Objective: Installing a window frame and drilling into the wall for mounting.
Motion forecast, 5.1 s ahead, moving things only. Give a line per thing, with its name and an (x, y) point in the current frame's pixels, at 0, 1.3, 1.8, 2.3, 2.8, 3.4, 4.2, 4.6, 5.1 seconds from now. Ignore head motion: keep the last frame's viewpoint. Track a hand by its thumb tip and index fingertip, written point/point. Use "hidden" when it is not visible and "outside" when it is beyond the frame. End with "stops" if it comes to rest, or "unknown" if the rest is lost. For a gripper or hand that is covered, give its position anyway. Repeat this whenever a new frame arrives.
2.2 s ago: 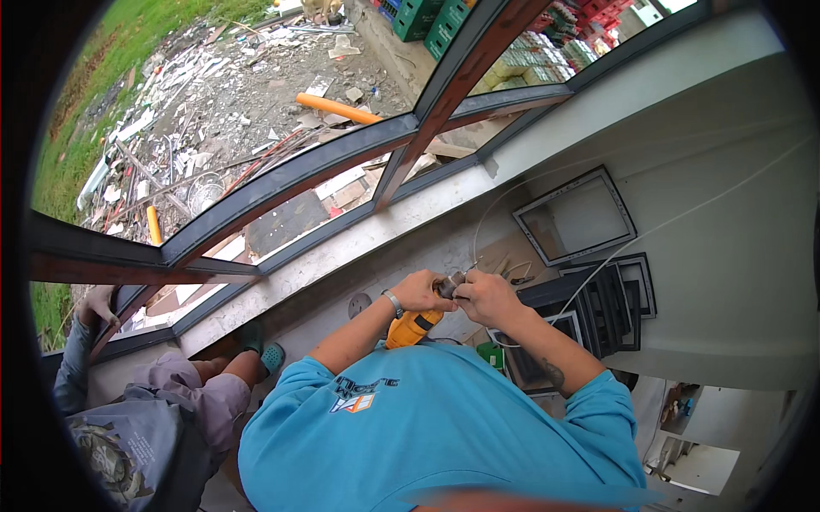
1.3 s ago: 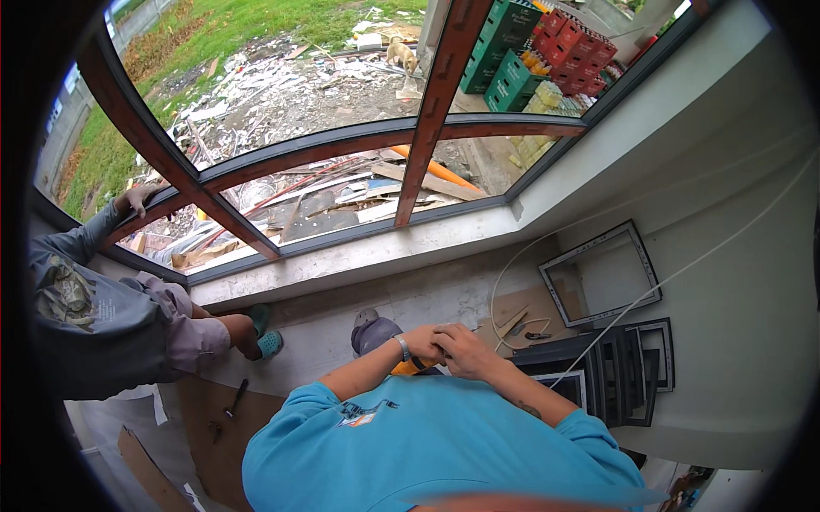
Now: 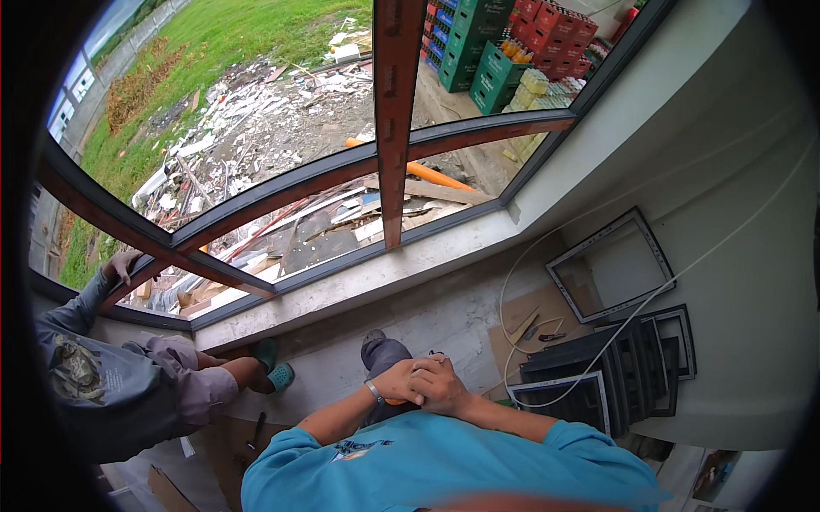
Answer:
yellow corded power drill: (398, 398) (427, 393) (417, 385) (409, 382) (427, 385) (444, 373) (311, 354) (288, 333) (244, 308)
small metal chuck key: hidden hidden (478, 378) (510, 444) hidden hidden hidden hidden hidden
left hand: (425, 409)/(437, 374) (434, 410)/(441, 378) (417, 372)/(418, 357) (409, 372)/(413, 354) (426, 369)/(429, 352) (436, 348)/(425, 326) (285, 336)/(290, 338) (267, 325)/(271, 326) (228, 319)/(239, 311)
right hand: (413, 393)/(415, 390) (432, 391)/(435, 388) (472, 379)/(471, 377) (506, 442)/(506, 444) (451, 405)/(465, 388) (463, 386)/(475, 363) (342, 362)/(306, 333) (312, 326)/(276, 312) (260, 309)/(236, 291)

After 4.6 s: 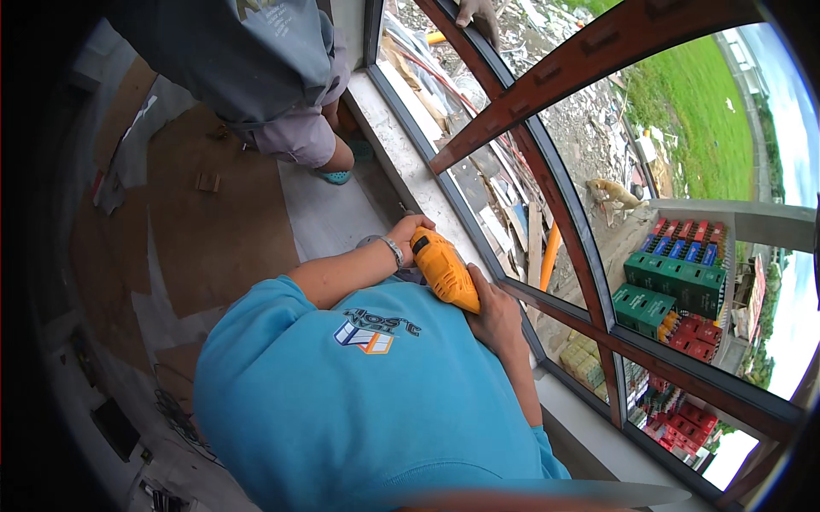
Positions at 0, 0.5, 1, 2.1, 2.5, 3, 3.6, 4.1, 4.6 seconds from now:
yellow corded power drill: (442, 268) (446, 187) (422, 115) (419, 108) (417, 107) (419, 109) (416, 111) (421, 107) (410, 112)
left hand: (435, 224)/(436, 229) (424, 160)/(432, 167) (414, 102)/(423, 108) (413, 98)/(421, 105) (412, 98)/(420, 105) (416, 97)/(423, 104) (409, 102)/(416, 106) (413, 104)/(420, 107) (406, 104)/(413, 106)
right hand: (465, 308)/(472, 267) (456, 220)/(467, 182) (423, 133)/(438, 111) (424, 116)/(428, 96) (425, 113)/(425, 94) (425, 114)/(427, 96) (422, 116)/(421, 96) (423, 109)/(423, 90) (417, 116)/(417, 95)

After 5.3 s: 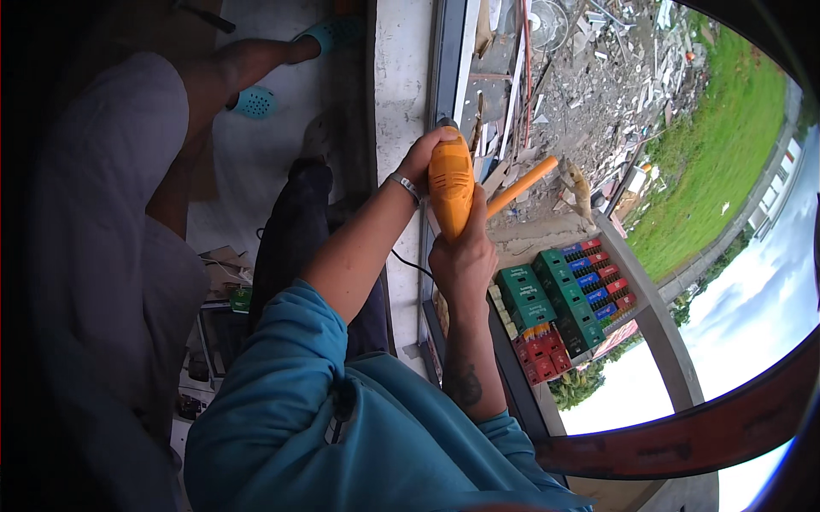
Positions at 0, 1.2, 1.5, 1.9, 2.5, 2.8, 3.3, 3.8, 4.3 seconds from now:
yellow corded power drill: (450, 179) (456, 170) (450, 167) (440, 174) (448, 170) (461, 210) (414, 324) (444, 324) (441, 320)
left hand: (452, 130)/(464, 143) (449, 123)/(462, 135) (451, 120)/(463, 135) (449, 126)/(456, 141) (451, 123)/(460, 137) (465, 156)/(470, 169) (418, 290)/(422, 294) (450, 300)/(449, 302) (442, 293)/(445, 295)
right hand: (458, 234)/(486, 184) (462, 225)/(488, 172) (461, 225)/(488, 168) (443, 231)/(475, 181) (449, 230)/(480, 177) (445, 264)/(489, 222) (407, 359)/(436, 336) (433, 349)/(454, 334) (436, 346)/(455, 328)

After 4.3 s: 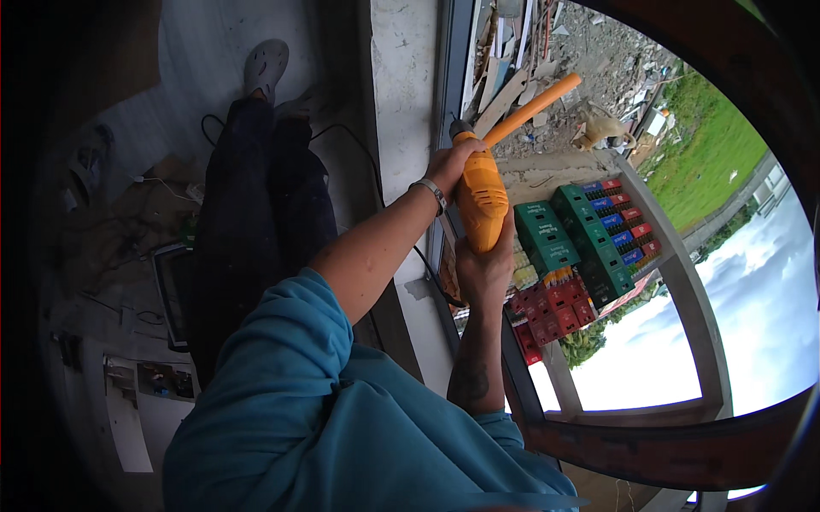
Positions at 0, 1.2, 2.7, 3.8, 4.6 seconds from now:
yellow corded power drill: (480, 192) (475, 191) (463, 181) (439, 264) (454, 315)
left hand: (481, 141)/(484, 153) (475, 136)/(480, 149) (467, 132)/(475, 145) (461, 217)/(446, 223) unknown
right hand: (472, 241)/(512, 202) (466, 236)/(510, 197) (460, 233)/(498, 192) (412, 306)/(459, 286) (437, 330)/(455, 320)

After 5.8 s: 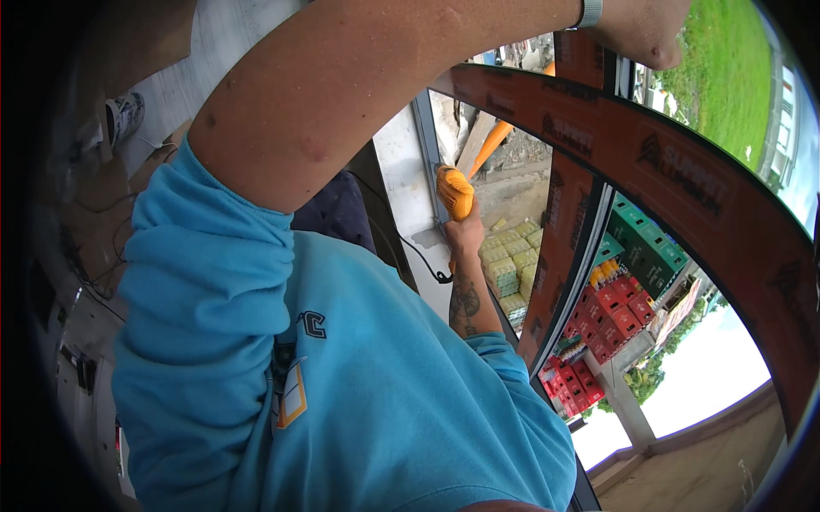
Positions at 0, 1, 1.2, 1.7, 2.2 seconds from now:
yellow corded power drill: (454, 191) (446, 186) (460, 186) (441, 215) (420, 216)
left hand: (659, 28)/(627, 3) (644, 16)/(611, 10) (645, 19)/(619, 17) (653, 26)/outside (652, 47)/(612, 26)
right hand: (455, 222)/(475, 192) (451, 218)/(468, 186) (459, 210)/(473, 185) (443, 222)/(434, 218) (400, 230)/(403, 221)

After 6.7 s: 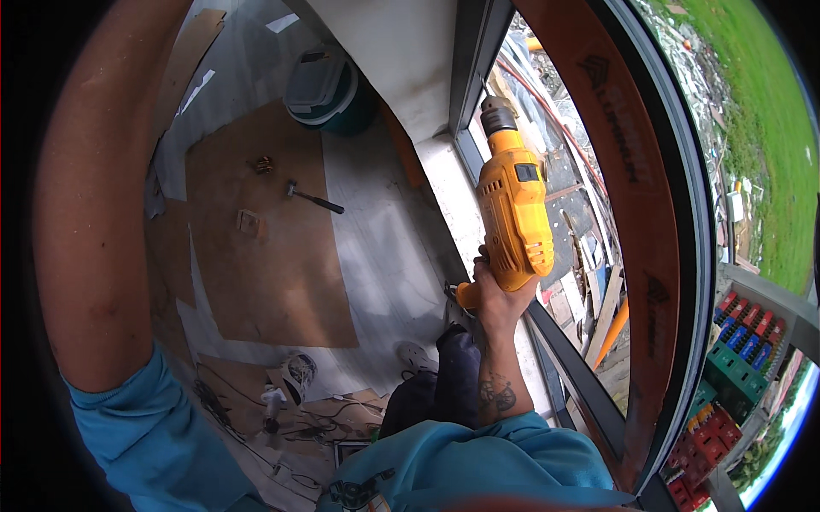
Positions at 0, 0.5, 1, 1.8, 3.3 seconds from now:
yellow corded power drill: (514, 209) (520, 199) (546, 197) outside hidden
right hand: (482, 266)/(509, 244) (490, 262)/(521, 238) (534, 259)/(531, 230) outside unknown

